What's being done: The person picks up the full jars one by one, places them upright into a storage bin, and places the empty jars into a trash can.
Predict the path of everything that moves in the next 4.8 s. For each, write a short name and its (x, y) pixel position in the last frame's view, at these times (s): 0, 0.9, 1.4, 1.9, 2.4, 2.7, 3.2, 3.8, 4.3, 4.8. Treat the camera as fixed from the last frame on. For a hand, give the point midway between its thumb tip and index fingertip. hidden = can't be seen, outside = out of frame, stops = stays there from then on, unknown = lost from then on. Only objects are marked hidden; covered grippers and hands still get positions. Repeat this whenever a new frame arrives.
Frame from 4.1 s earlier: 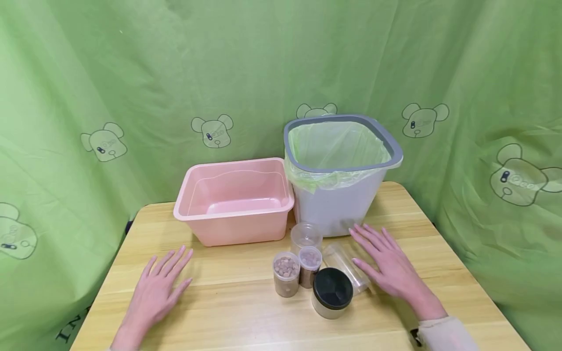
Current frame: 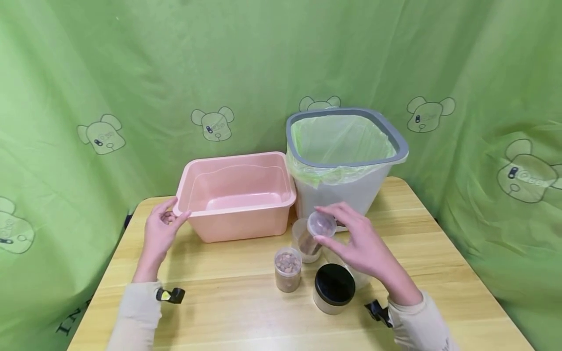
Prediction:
slim clear jar of brown pellets: (316, 233) (288, 205) (273, 198) (260, 194) (255, 193) (257, 197) (258, 203) (254, 208) (256, 211) (257, 213)
pink plastic storage bin: (237, 197) (231, 212) stops
left hand: (199, 204) (189, 220) (193, 216) stops
right hand: (329, 223) (301, 194) (286, 188) (272, 184) (266, 182) (268, 185) (269, 191) (264, 196) (266, 202) (267, 204)

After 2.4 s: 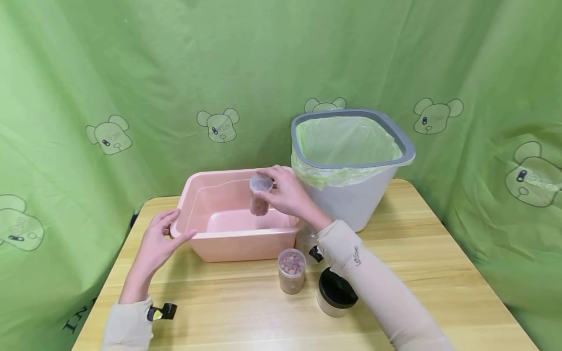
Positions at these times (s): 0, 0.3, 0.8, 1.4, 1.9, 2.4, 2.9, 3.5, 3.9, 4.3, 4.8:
slim clear jar of brown pellets: (260, 194) (262, 198) (262, 203) (258, 208) (260, 211) stops
right hand: (271, 183) (272, 186) (273, 192) (269, 197) (270, 203) (272, 205) (271, 204) (280, 197) (300, 219) (307, 242) (303, 258)

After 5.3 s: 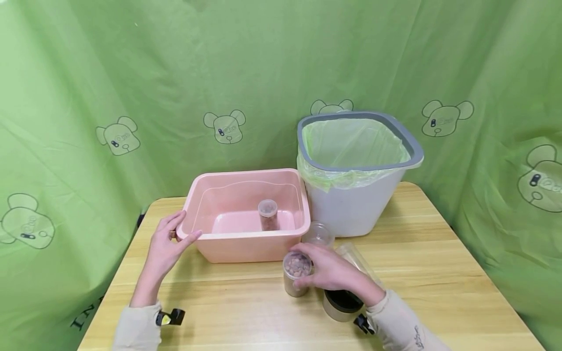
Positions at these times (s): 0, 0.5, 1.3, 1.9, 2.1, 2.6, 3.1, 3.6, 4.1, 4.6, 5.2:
wide clear jar of light brown chunks: (297, 274) (297, 272) (295, 264) (293, 251) (292, 243) (285, 217) (263, 199) (245, 193) (237, 203) (241, 213) (241, 216)
right hand: (306, 266) (306, 265) (305, 256) (303, 244) (302, 234) (297, 208) (277, 185) (257, 182) (250, 193) (251, 207) (252, 213)

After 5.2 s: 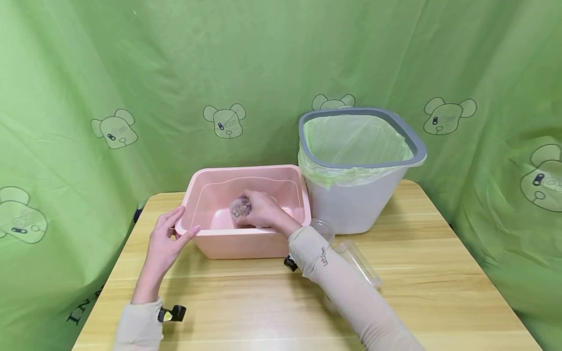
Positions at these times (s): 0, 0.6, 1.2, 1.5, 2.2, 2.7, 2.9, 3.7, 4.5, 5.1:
wide clear jar of light brown chunks: (241, 213) (242, 216) (243, 220) (243, 220) (244, 220) (249, 221) stops
empty jar with black lid: (330, 303) (330, 303) (330, 303) (330, 303) (330, 303) (330, 303) (330, 303) (330, 303) (330, 303) (356, 294)
left hand: (206, 216) (206, 216) (206, 216) (206, 216) (206, 217) (206, 216) (206, 216) (240, 219) (336, 265) (363, 291)
right hand: (252, 210) (253, 215) (260, 217) (257, 217) (252, 215) (268, 211) (281, 209) (360, 169) (419, 141) (420, 145)

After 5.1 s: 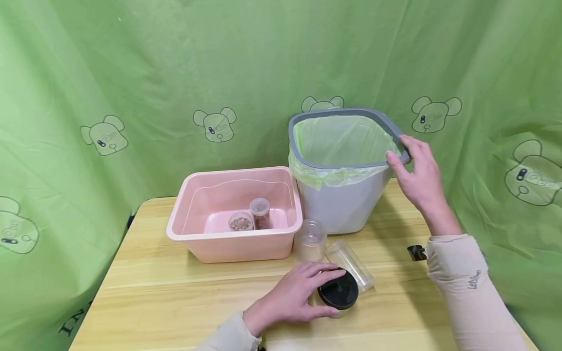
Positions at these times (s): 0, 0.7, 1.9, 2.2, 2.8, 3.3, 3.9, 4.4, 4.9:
empty jar with black lid: (337, 292) (337, 289) (339, 285) (337, 271) (340, 235) (335, 182) (327, 138) (320, 129) (316, 138)
left hand: (355, 290) (355, 288) (356, 284) (355, 271) (354, 239) (351, 194) (344, 142) (337, 130) (334, 140)

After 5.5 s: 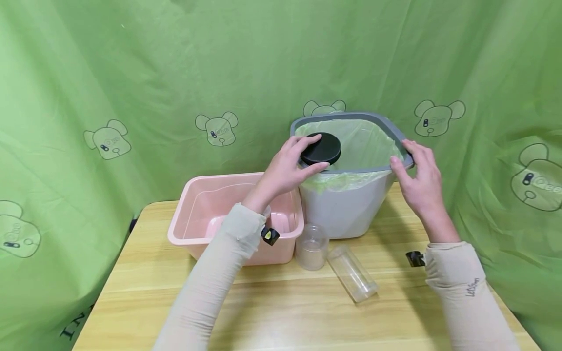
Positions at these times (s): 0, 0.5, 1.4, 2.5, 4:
left hand: (337, 150) (336, 151) (338, 152) (361, 245) (354, 252)

